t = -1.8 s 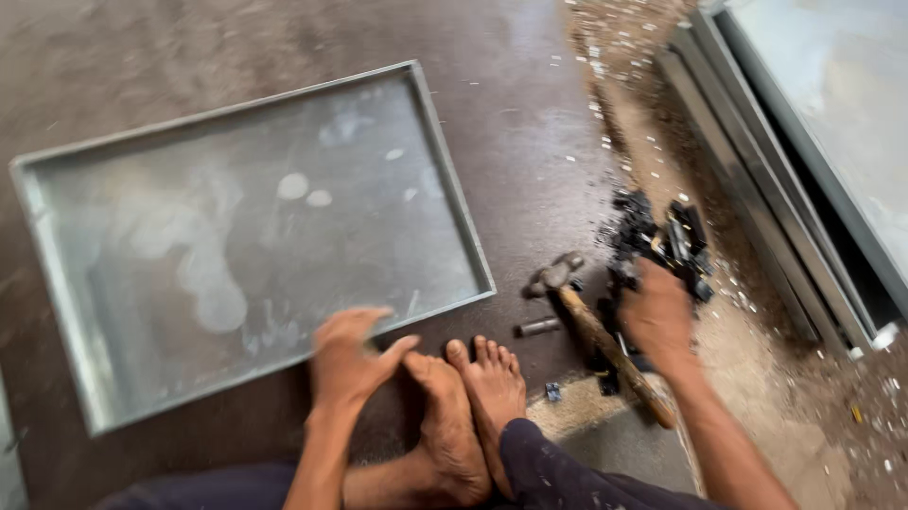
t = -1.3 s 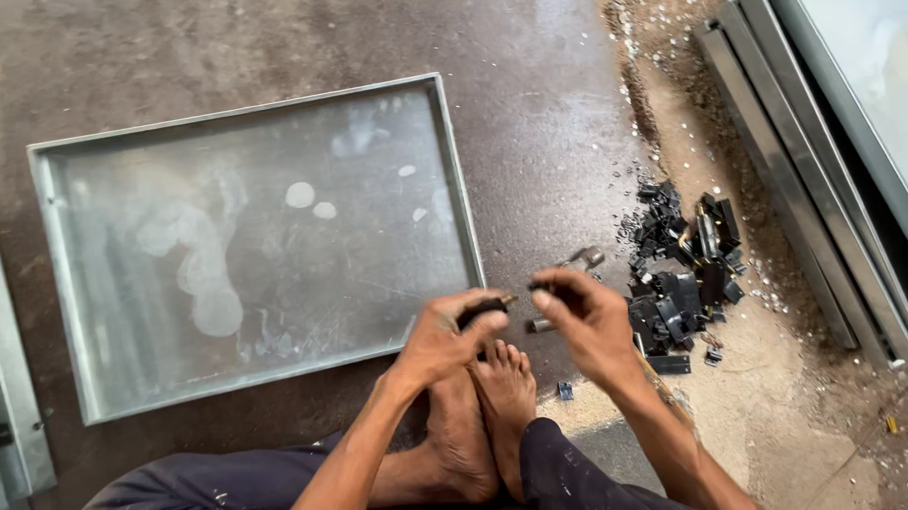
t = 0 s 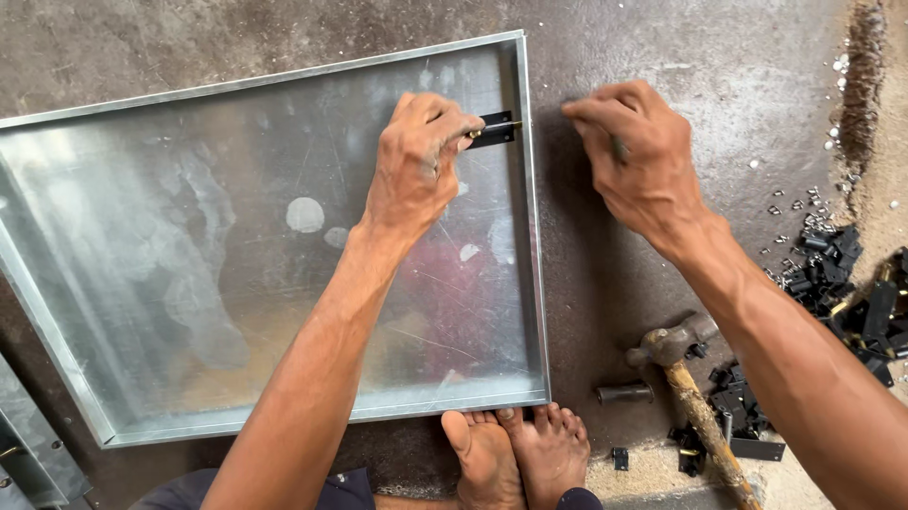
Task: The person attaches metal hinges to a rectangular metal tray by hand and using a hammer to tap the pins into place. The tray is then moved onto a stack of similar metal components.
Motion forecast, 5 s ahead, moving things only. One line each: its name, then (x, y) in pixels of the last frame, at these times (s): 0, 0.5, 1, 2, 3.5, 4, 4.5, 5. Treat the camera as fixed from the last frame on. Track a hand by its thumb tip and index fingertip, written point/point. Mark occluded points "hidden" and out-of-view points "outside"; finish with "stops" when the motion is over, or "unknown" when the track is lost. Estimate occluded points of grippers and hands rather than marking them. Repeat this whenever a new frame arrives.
wooden-handled hammer: (698, 408) (698, 408) (698, 408) (597, 168) (710, 264) (729, 171) (753, 250) (736, 313)
black hinge with brass pin: (490, 130) (504, 121) (516, 117) (518, 123) (534, 110) stops
thick cylindrical steel punch: (624, 392) (624, 392) (624, 392) (624, 392) (624, 392) (624, 392) (624, 392) (624, 262)
thin steel punch rod: (726, 428) (726, 428) (726, 428) (726, 428) (541, 48) (553, 69) (588, 145) (759, 418)
left hand: (466, 130)/(479, 123) (495, 139)/(488, 116) (502, 132)/(499, 113) (506, 129)/(496, 130) (555, 49)/(568, 32) (548, 69)/(562, 41) (573, 117)/(575, 111) (593, 257)/(627, 252)
right hand: (582, 118)/(574, 104) (527, 150)/(548, 140) (617, 299)/(646, 270) (631, 229)/(641, 259) (729, 325)/(712, 335) (746, 256)/(737, 295) (758, 308)/(746, 346) (738, 361)/(732, 385)

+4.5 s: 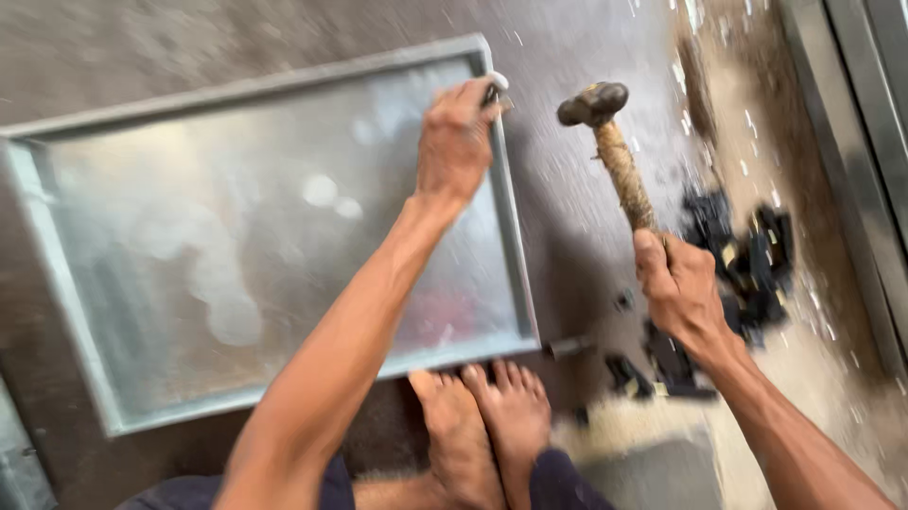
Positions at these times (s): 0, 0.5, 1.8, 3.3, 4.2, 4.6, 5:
wooden-handled hammer: (627, 184) (634, 249) (616, 118) (605, 311) (608, 311) (579, 226) (523, 166)
thick cylindrical steel punch: (570, 347) (543, 206) (477, 71) (644, 230) stops
thin steel punch rod: (494, 88) (623, 207) stops
left hand: (492, 105)/(493, 102) (520, 205)/(547, 205) (475, 79)/(480, 52) (383, 382)/(365, 380) (392, 357)/(377, 361) (386, 119)/(372, 91) (452, 102)/(416, 38)
right hand: (640, 226)/(643, 266) (643, 286)/(647, 314) (592, 192)/(582, 189) (589, 254)/(588, 243) (604, 338)/(640, 311) (598, 290)/(598, 283) (557, 240)/(551, 263)

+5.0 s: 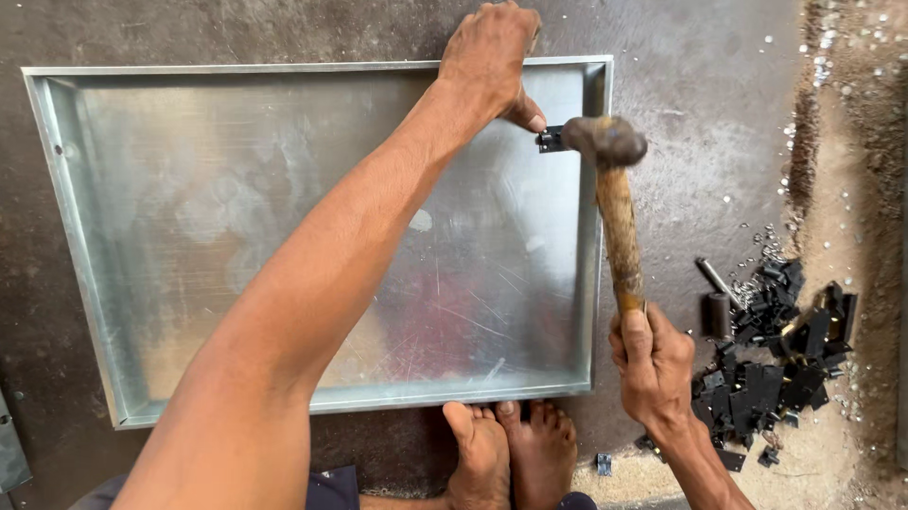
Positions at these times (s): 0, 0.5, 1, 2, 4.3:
rectangular metal tray: (338, 238) (338, 238) (338, 238) (338, 238) (783, 7)
wooden-handled hammer: (620, 234) (639, 234) (644, 238) (702, 229) (785, 351)
left hand: (538, 132)/(515, 53) (542, 131)/(510, 64) (539, 130)/(510, 63) (543, 127)/(527, 22) unknown
right hand: (629, 313)/(612, 332) (648, 315)/(626, 346) (650, 322)/(630, 349) (657, 321)/(629, 335) (658, 240)/(733, 152)

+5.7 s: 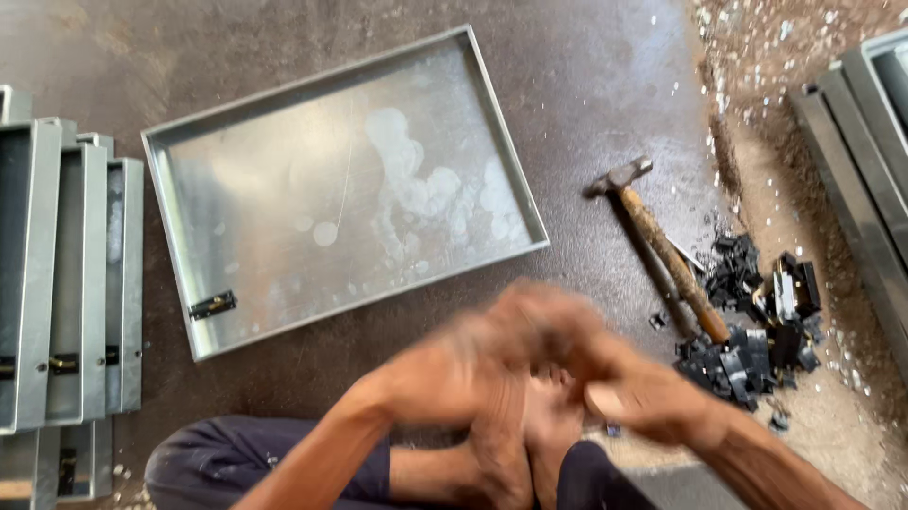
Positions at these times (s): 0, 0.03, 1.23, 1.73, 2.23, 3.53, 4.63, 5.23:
rectangular metal tray: (340, 195) (340, 195) (270, 137) (270, 132) (384, 202) stops
black hinge with brass pin: hidden hidden hidden hidden hidden hidden (620, 415) (541, 303)
left hand: (527, 429)/(554, 358) (514, 370)/(524, 310) (527, 248)/(454, 153) (533, 222)/(446, 158) (508, 112)/(451, 72) (441, 341)/(418, 300) (643, 441)/(629, 405) (559, 309)/(567, 301)
right hand: (572, 416)/(523, 312) (574, 373)/(543, 289) (518, 256)/(502, 206) (537, 251)/(534, 195) (556, 71)/(573, 58) (626, 347)/(629, 322) (669, 418)/(682, 396) (682, 351)/(686, 331)

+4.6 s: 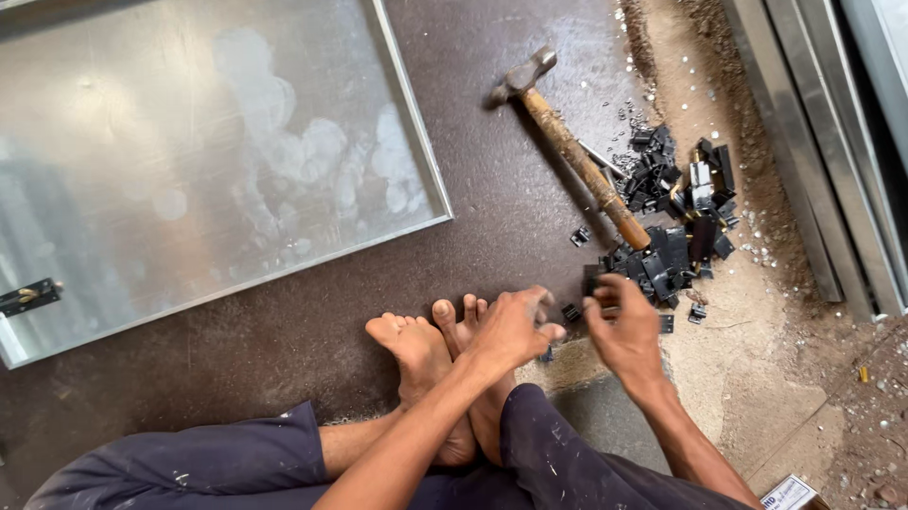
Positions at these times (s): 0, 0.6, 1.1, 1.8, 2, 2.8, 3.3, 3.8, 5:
wooden-handled hammer: (575, 156) (575, 156) (575, 156) (575, 156) (575, 156) (557, 149) (522, 213) (506, 212) (515, 209)
black hinge with brass pin: (541, 312) (448, 220) (405, 198) (403, 173) (401, 171) (431, 158) (436, 170) stops
left hand: (563, 333)/(549, 299) (467, 225)/(475, 214) (407, 217)/(400, 187) (408, 199)/(402, 186) (408, 197)/(402, 183) (440, 182)/(431, 178) (438, 187)/(431, 180) (435, 186)/(431, 184) (441, 190)/(435, 185)
right hand: (586, 303)/(597, 279) (598, 237)/(602, 214) (577, 223)/(582, 220) (452, 165)/(448, 139) (435, 203)/(453, 194) (559, 194)/(589, 175) (547, 260)/(548, 282) (531, 248)/(545, 281) (531, 254)/(542, 286)

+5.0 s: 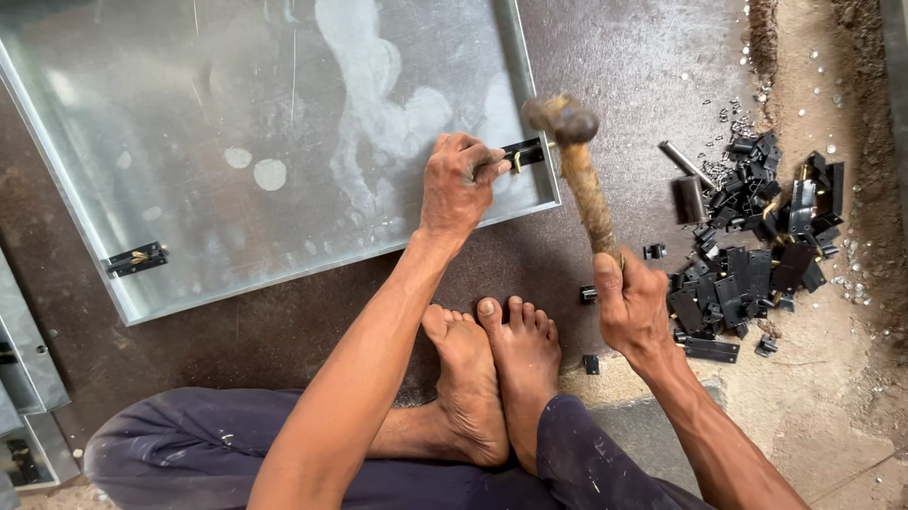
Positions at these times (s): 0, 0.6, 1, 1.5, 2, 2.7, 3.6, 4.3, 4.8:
wooden-handled hammer: (590, 201) (665, 311) (652, 295) (739, 204) (653, 253) (677, 318) (727, 189) (673, 309) (678, 324)
black hinge with brass pin: (521, 154) (530, 167) (530, 167) (530, 167) (530, 167) (530, 167) (530, 167) (535, 159) (533, 168)
thick cylindrical steel punch: (688, 200) (688, 200) (688, 200) (688, 200) (688, 200) (541, 116) (515, 138) (634, 309) (634, 309)
thin steel punch rod: (688, 166) (681, 176) (510, 116) (537, 137) (512, 118) (645, 355) stops
left hand: (508, 165)/(502, 159) (654, 149)/(680, 149) (532, 125)/(539, 109) (534, 150)/(542, 129) (543, 144)/(542, 130) (562, 145)/(570, 113) (514, 137)/(530, 112) (531, 177)/(531, 155) (543, 225)/(508, 159)
right hand: (602, 256)/(603, 285) (660, 358)/(644, 385) (666, 348)/(654, 378) (698, 286)/(680, 305) (676, 312)/(664, 331) (679, 378)/(666, 401) (695, 288)/(667, 305) (697, 343)/(711, 347) (730, 178)/(738, 175)

